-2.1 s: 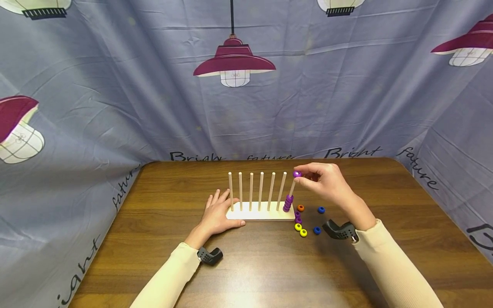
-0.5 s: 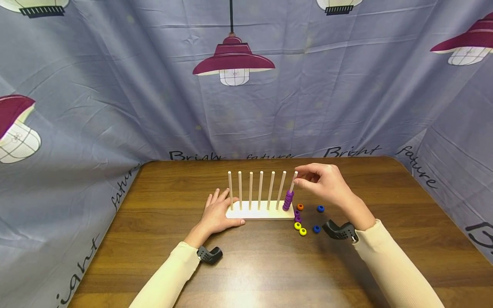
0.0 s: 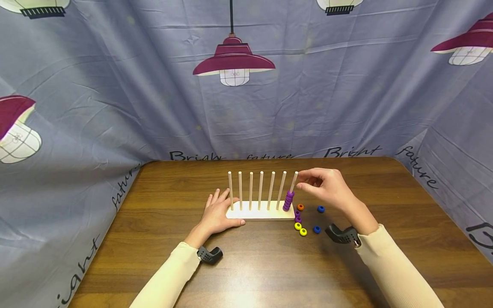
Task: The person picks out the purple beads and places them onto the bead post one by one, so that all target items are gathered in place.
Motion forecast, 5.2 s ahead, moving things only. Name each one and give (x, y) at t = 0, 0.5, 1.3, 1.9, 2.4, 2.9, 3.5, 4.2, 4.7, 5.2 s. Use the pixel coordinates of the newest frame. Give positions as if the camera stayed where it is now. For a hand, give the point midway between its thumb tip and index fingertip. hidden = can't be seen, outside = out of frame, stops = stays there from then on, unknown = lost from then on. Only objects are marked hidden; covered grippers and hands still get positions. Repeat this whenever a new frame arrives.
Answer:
right hand: (303, 182) (308, 196) (309, 213) (307, 219) (306, 221) (302, 222) (302, 222) (303, 221) (305, 218) (305, 213)

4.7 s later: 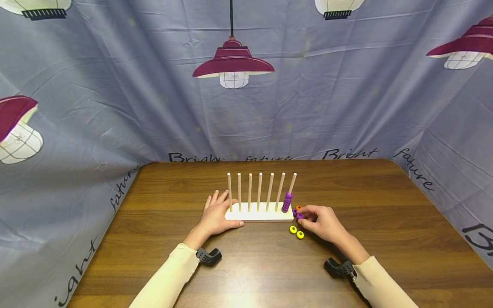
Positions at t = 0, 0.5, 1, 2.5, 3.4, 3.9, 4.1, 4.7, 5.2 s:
purple bead: (300, 216) (301, 212) (303, 200) (299, 168) (295, 175) (294, 176) (291, 185) (290, 192) (290, 192)
right hand: (304, 220) (304, 214) (306, 202) (302, 171) (298, 177) (298, 178) (298, 178) (299, 180) (305, 191)

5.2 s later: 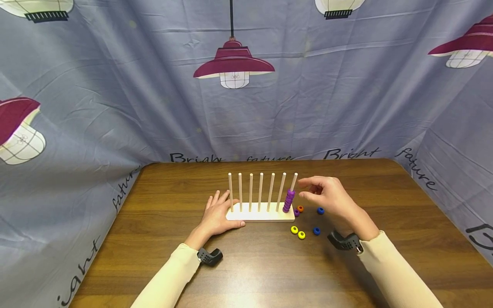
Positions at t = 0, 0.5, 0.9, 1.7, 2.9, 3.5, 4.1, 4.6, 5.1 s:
purple bead: (297, 213) (297, 213) (297, 213) (297, 213) (297, 215) (297, 213) (299, 213) (300, 211) (301, 201)
right hand: (306, 190) (306, 208) (306, 215) (304, 213) (301, 217) (302, 216) (303, 215) (303, 213) (306, 203)

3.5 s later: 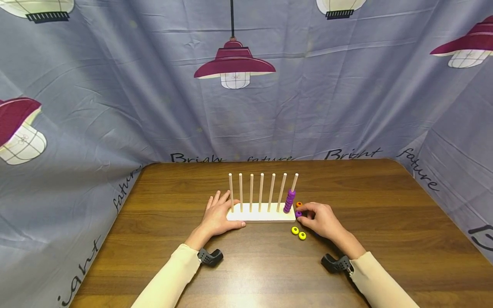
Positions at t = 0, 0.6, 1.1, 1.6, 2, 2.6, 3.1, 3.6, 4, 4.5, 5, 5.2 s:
purple bead: (298, 214) (300, 213) (300, 211) (302, 201) (305, 184) (305, 168) (298, 169) (297, 171) (296, 175) stops
right hand: (303, 216) (304, 215) (304, 213) (307, 204) (309, 188) (308, 171) (302, 171) (301, 173) (301, 177) (300, 180) stops

